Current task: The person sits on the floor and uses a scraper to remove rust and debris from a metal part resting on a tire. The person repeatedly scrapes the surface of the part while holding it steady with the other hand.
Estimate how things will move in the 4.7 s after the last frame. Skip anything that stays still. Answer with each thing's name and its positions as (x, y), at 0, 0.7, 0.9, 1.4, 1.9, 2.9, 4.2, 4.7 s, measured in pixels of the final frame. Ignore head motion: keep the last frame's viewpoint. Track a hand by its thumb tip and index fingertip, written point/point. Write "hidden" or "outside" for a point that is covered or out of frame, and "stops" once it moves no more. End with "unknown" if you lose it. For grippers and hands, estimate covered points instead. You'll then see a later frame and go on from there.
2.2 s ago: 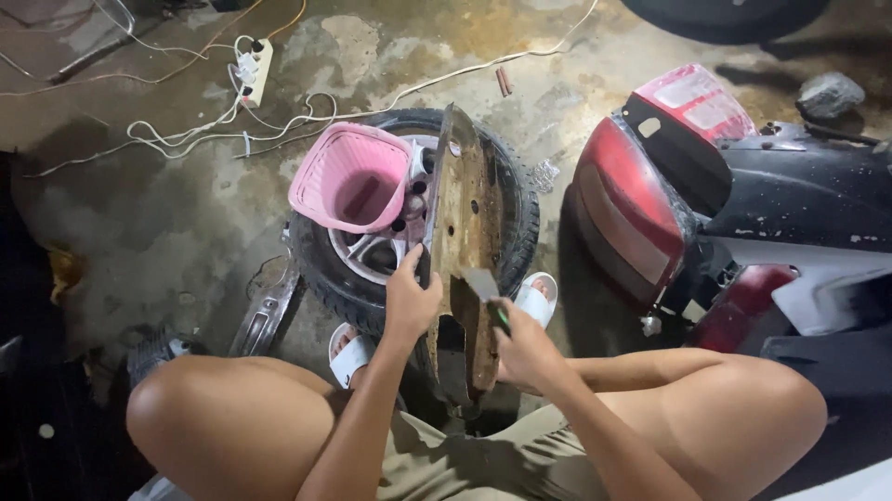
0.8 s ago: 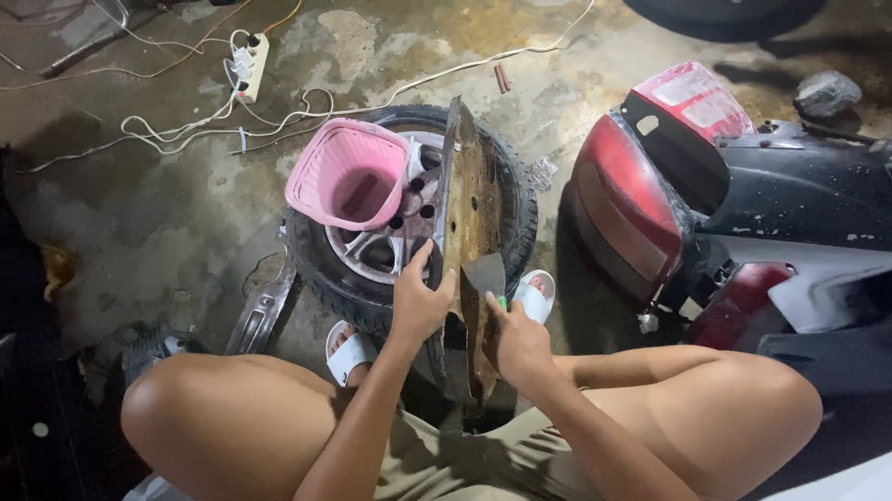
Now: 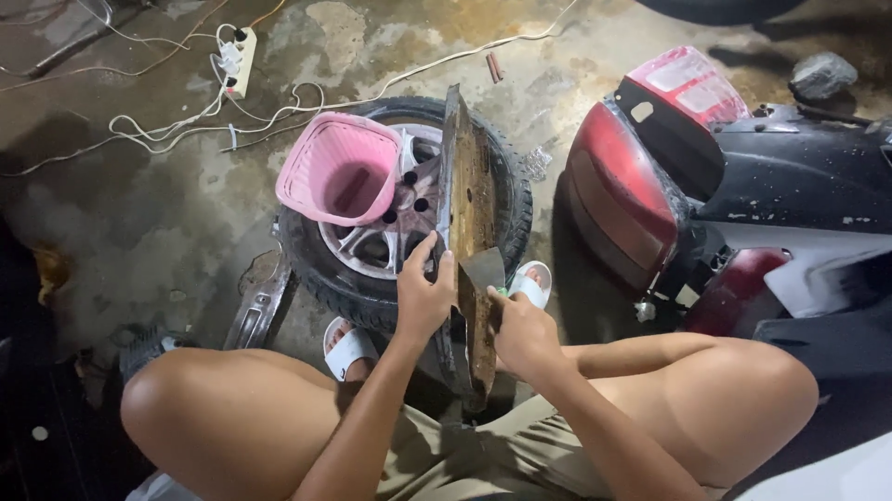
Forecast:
long rusty metal part: (468, 239) (466, 234) (465, 236) (463, 238) (462, 239) (447, 247) stops
green-handled metal scraper: (492, 285) (505, 278) (494, 289) (487, 259) (491, 292) (479, 273) (483, 257) (483, 277)
left hand: (450, 251)/(436, 231) (448, 252)/(431, 233) (447, 253)/(431, 235) (444, 252)/(427, 234) (439, 253)/(424, 235) (419, 263)/(396, 246) (412, 264)/(401, 237) (420, 261)/(410, 232)
right hand: (498, 328)/(494, 294) (511, 303)/(507, 286) (496, 324)/(498, 301) (485, 282)/(485, 276) (497, 340)/(495, 303) (481, 294)/(481, 276) (484, 276)/(484, 255) (486, 300)/(486, 277)

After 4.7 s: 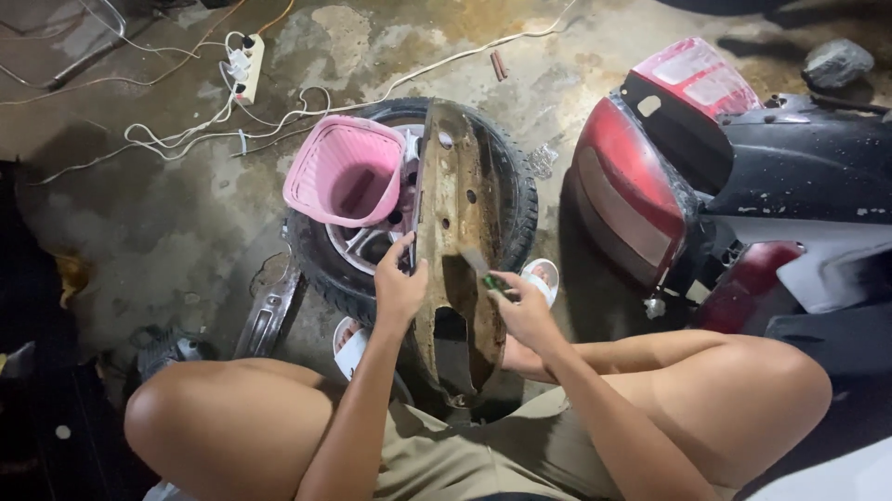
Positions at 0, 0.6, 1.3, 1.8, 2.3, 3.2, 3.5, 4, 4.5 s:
green-handled metal scraper: (486, 274) (483, 252) (487, 261) (487, 258) (517, 263) (490, 303) (490, 303) (490, 304) (487, 297)
right hand: (490, 297)/(490, 274) (481, 271)/(483, 253) (489, 279)/(492, 261) (486, 272)/(487, 255) (524, 299)/(514, 269) (525, 345)/(509, 327) (528, 350)/(516, 337) (538, 350)/(522, 341) (553, 342)/(526, 342)

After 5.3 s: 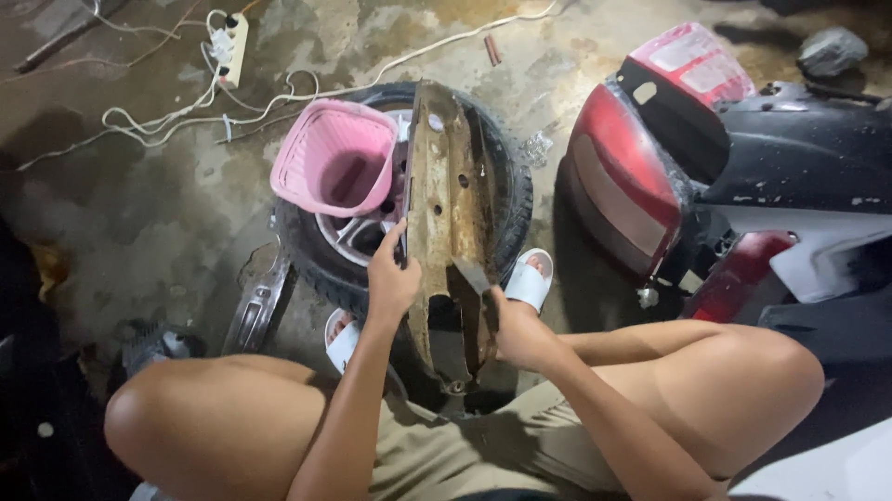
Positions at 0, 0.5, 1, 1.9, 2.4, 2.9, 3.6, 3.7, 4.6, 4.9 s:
right hand: (511, 351)/(507, 330) (494, 342)/(490, 309) (509, 344)/(488, 315) (500, 348)/(485, 316) (488, 336)/(488, 298) (483, 316)/(495, 283) (483, 298)/(487, 290) (483, 300)/(490, 289) stops

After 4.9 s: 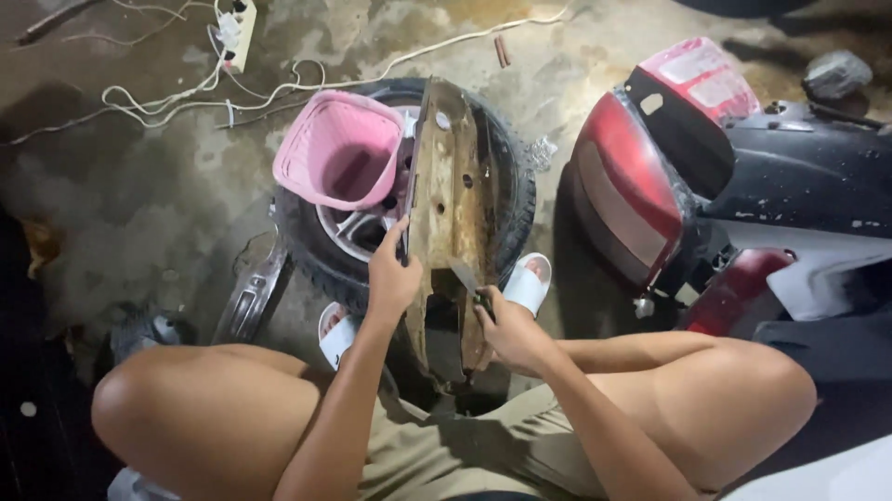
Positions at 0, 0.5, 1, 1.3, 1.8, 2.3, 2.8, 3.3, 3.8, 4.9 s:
green-handled metal scraper: (474, 289) (476, 288) (477, 274) (480, 277) (477, 270) (483, 255) (483, 256) (497, 243) (526, 246) (497, 315)
left hand: (412, 256)/(407, 215) (411, 255)/(406, 213) (410, 257)/(406, 214) (412, 257)/(407, 216) (407, 257)/(402, 214) (412, 259)/(408, 216) (410, 256)/(407, 213) (411, 255)/(406, 213) (405, 254)/(393, 203) (448, 257)/(430, 208)
right hand: (478, 306)/(484, 293) (479, 296)/(487, 287) (479, 290)/(484, 288) (478, 289)/(487, 283) (473, 289)/(477, 277) (474, 276)/(480, 264) (478, 274)/(485, 264) (496, 259)/(497, 247) (526, 271)/(533, 249) (501, 339)/(503, 313)

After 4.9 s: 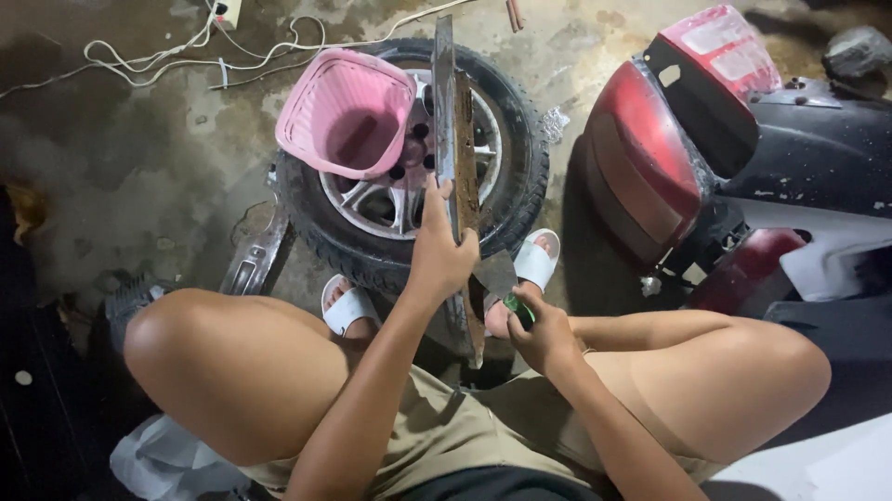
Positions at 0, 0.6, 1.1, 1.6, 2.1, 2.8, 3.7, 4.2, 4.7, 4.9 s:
green-handled metal scraper: (507, 291) (507, 286) (505, 277) (503, 274) (503, 263) (499, 277) (499, 262) (500, 273) stops
right hand: (511, 315)/(513, 289) (509, 307)/(512, 286) (508, 294)/(511, 273) (506, 295)/(513, 273) (505, 281)/(509, 260) (504, 301)/(505, 279) (500, 291)/(504, 264) (506, 297)/(507, 274) (504, 302)/(505, 274) (506, 312)/(500, 285)

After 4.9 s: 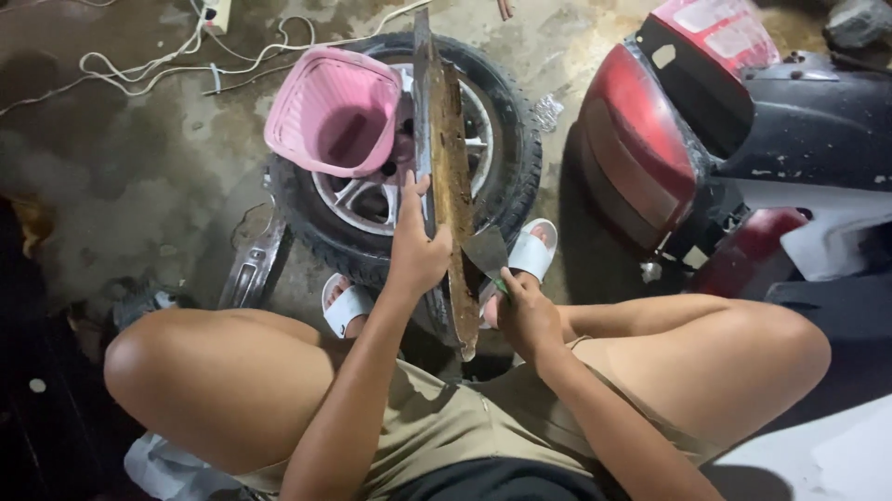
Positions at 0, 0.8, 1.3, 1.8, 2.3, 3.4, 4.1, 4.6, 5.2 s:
green-handled metal scraper: (495, 269) (491, 248) (493, 246) (486, 234) (483, 232) (483, 234) (485, 245) (483, 236) (512, 220)
right hand: (502, 304)/(495, 278) (496, 266)/(498, 250) (493, 261)/(495, 248) (485, 250)/(489, 236) (483, 251)/(491, 237) (483, 263)/(492, 234) (483, 271)/(493, 242) (482, 269)/(492, 236) (510, 243)/(513, 220)

